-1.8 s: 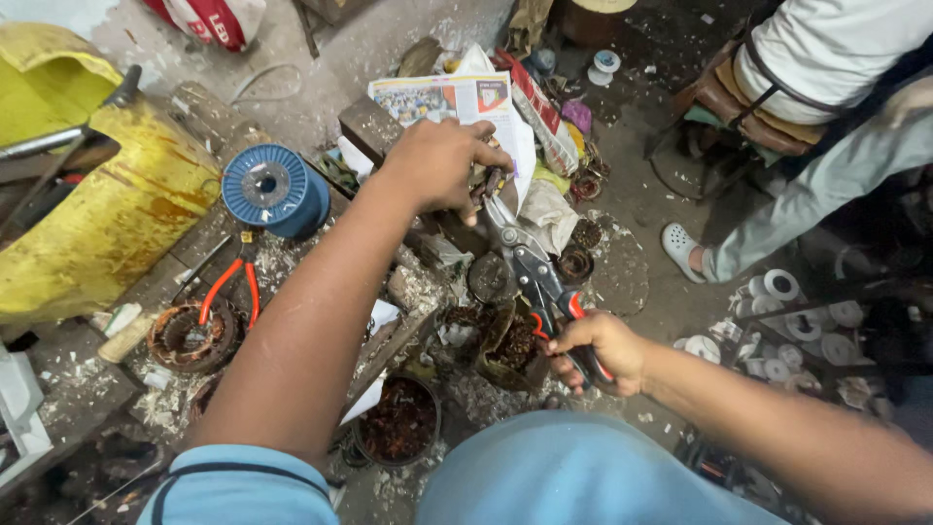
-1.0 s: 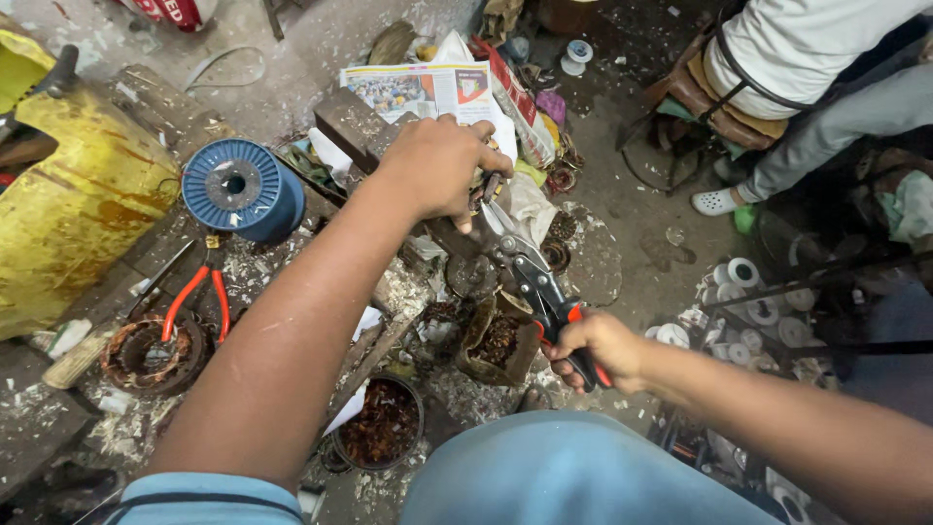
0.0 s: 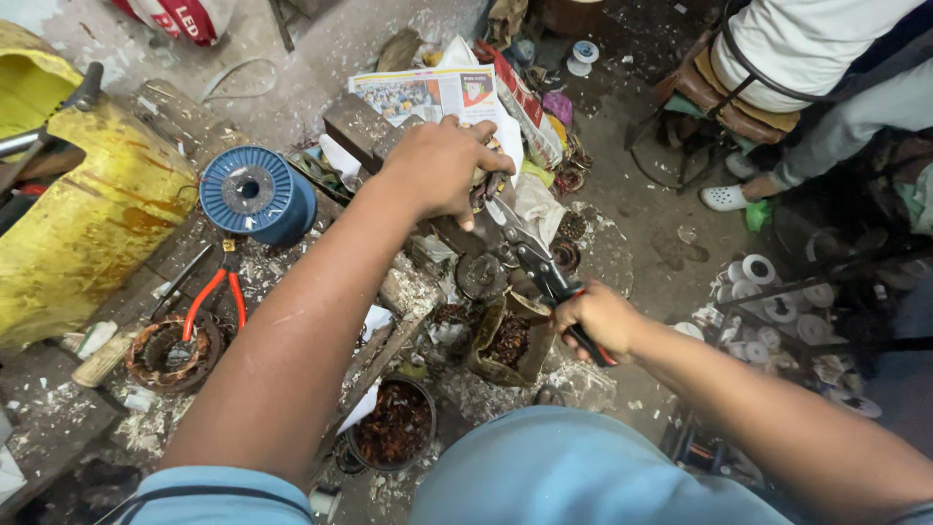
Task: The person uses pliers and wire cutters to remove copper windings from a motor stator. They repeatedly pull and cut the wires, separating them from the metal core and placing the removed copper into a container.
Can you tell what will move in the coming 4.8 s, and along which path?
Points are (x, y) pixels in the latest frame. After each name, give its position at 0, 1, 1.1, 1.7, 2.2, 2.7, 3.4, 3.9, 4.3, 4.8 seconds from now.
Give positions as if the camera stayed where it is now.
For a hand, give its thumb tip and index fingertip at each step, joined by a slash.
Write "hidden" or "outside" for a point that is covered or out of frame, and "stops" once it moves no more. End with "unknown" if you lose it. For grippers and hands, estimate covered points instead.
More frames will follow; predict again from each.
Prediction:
red and black tin snips: (542, 273) (542, 274) (541, 274) (550, 262) (616, 276) (654, 287) (644, 276) (668, 270) (625, 232) (599, 167)
round motor stator with copper windings: (469, 168) (478, 163) (480, 162) (496, 155) (492, 160) (526, 157) (526, 157) (526, 157) (515, 166) (463, 181)
clump of cut copper wire: hidden hidden hidden hidden (461, 195) (466, 204) (510, 273) hidden hidden hidden
left hand: (459, 232)/(510, 167) (480, 180)/(474, 172) (476, 182)/(470, 174) (474, 184)/(464, 185) (462, 189)/(459, 198) (473, 205)/(465, 205) (529, 254)/(514, 257) (581, 316)/(552, 302) (465, 166)/(461, 149) (470, 154)/(485, 138)
right hand: (553, 321)/(553, 323) (552, 322)/(539, 312) (553, 323)/(543, 311) (566, 308)/(550, 302) (676, 324)/(642, 314) (689, 327)/(678, 322) (693, 320)/(673, 302) (716, 323)/(692, 275) (695, 274)/(676, 250) (662, 194)/(660, 186)

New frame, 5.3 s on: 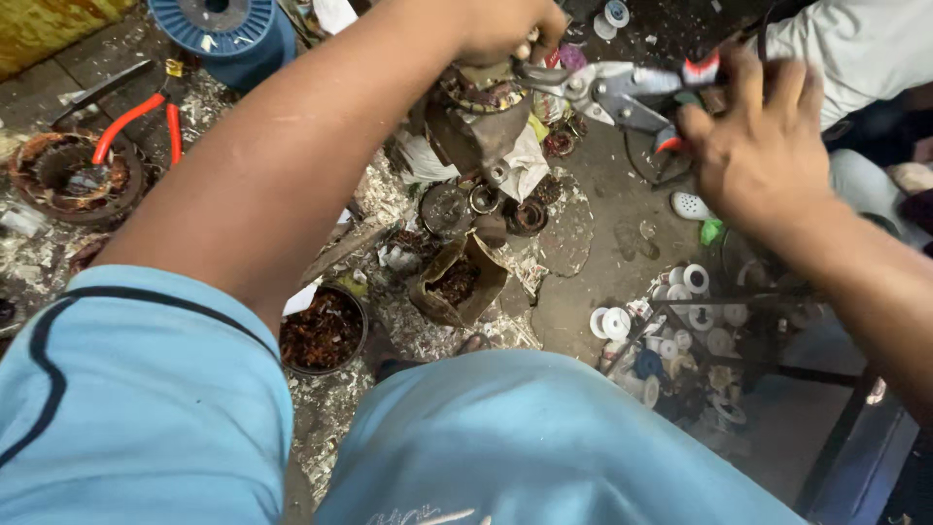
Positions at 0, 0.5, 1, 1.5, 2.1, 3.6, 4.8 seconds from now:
red and black tin snips: (637, 99) (647, 98) (647, 93) (645, 93) (635, 102) (631, 72) (616, 64)
round motor stator with copper windings: (481, 73) (489, 77) (491, 76) (491, 65) (476, 73) (469, 69) (462, 64)
left hand: (528, 46)/(550, 46) (540, 53)/(548, 58) (545, 49)/(545, 60) (546, 33)/(551, 37) (499, 63)/(530, 61) (487, 44)/(499, 32) (488, 58)/(495, 43)
right hand: (700, 140)/(703, 127) (724, 136)/(751, 96) (712, 120)/(748, 44) (708, 144)/(754, 107) (691, 161)/(742, 70) (706, 72)/outside (693, 61)/(711, 45)

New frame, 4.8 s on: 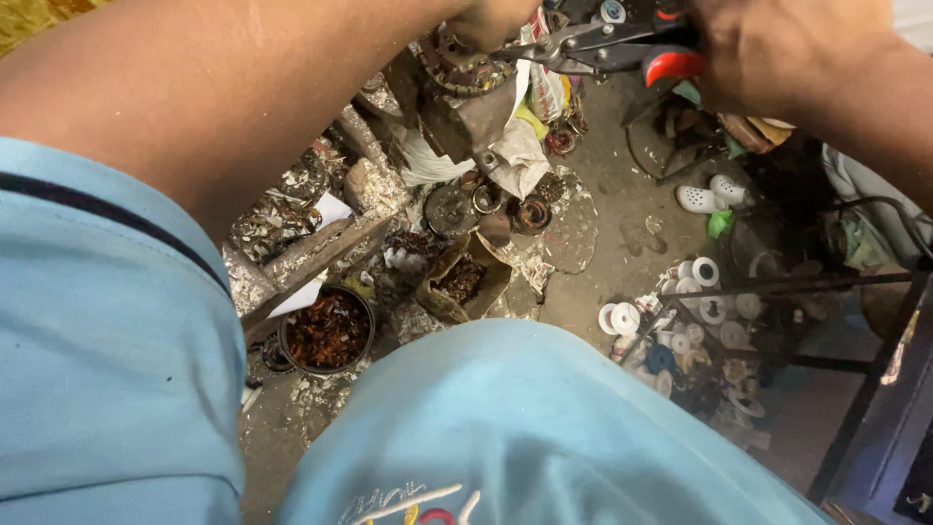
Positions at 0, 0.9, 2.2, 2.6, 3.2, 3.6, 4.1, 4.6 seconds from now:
red and black tin snips: (620, 47) (615, 23) (612, 48) (591, 54) (567, 178) (537, 141) (672, 208) (695, 284)
round motor stator with copper windings: (464, 55) (466, 41) hidden (453, 38) (468, 44) (457, 50) (483, 43) (483, 43)
clump of cut copper wire: hidden hidden hidden hidden (490, 17) (483, 18) (530, 132) hidden
right hand: (700, 40)/(718, 22) (723, 43)/(710, 32) (677, 90)/(696, 46) (684, 87)/(677, 57) (631, 263)/(564, 226) (551, 182)/(510, 199) (688, 288)/(648, 236) (711, 359)/(689, 331)

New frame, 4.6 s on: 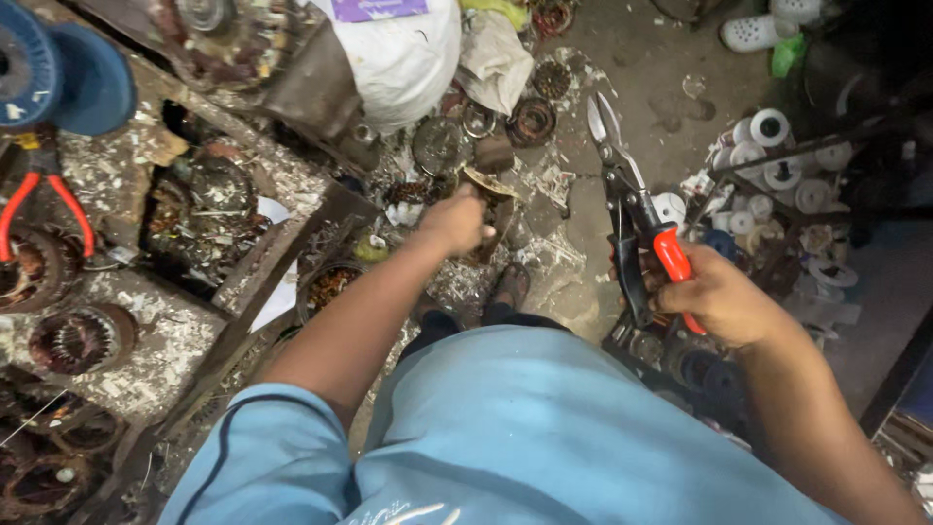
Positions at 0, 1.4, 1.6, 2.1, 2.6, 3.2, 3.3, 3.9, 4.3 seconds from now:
red and black tin snips: (636, 213) (352, 183) (348, 185) (380, 192) (365, 191) (363, 186) (361, 189) (360, 181) (377, 177)
round motor stator with copper windings: (222, 29) (227, 16) (216, 21) (216, 25) (226, 13) (239, 5) (236, 7) (240, 10) (246, 23)
left hand: (492, 230)/(482, 212) (212, 112)/outside (208, 112)/outside (218, 119)/outside (241, 105)/outside (244, 103)/outside (245, 102)/outside (242, 119)/outside (242, 111)/outside
right hand: (660, 302)/(637, 271) (374, 252)/(358, 253) (371, 253)/(364, 259) (431, 283)/(403, 262) (453, 292)/(375, 234) (389, 245)/(363, 257) (387, 251)/(366, 255) (391, 249)/(389, 260) (411, 235)/(416, 234)

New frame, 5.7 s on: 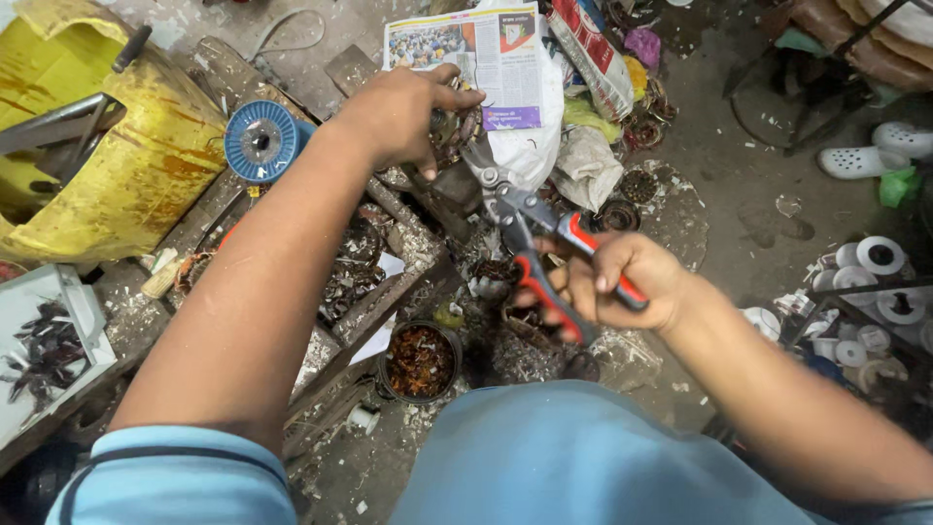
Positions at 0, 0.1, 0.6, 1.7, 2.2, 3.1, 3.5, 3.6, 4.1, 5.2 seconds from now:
left hand: (417, 181)/(483, 99) (419, 179)/(486, 106) (421, 180)/(482, 112) (420, 172)/(481, 118) (420, 168)/(485, 118) (443, 134)/(485, 128) (462, 172)/(490, 104) (480, 167)/(473, 112) (461, 145)/(460, 142) (468, 164)/(460, 154)
right hand: (604, 281)/(533, 264) (588, 274)/(527, 272) (560, 288)/(552, 309) (555, 279)/(538, 295) (552, 277)/(521, 295) (535, 275)/(527, 282) (531, 269)/(528, 280) (529, 271)/(530, 281) (527, 272)/(525, 285) (559, 281)/(519, 280)

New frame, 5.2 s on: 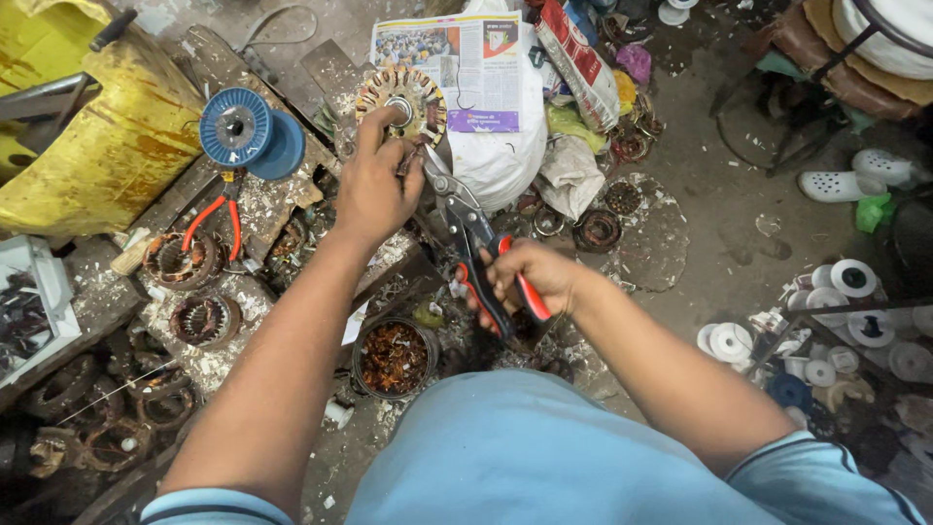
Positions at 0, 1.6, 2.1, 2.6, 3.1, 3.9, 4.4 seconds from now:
red and black tin snips: (469, 233) (465, 231) (482, 225) (478, 220) (470, 229) (451, 244) (439, 243)
right hand: (502, 282)/(465, 278) (510, 298)/(462, 247) (526, 295)/(477, 237) (531, 276)/(474, 252) (518, 285)/(458, 291) (459, 289)/(448, 311) (443, 288)/(432, 309)

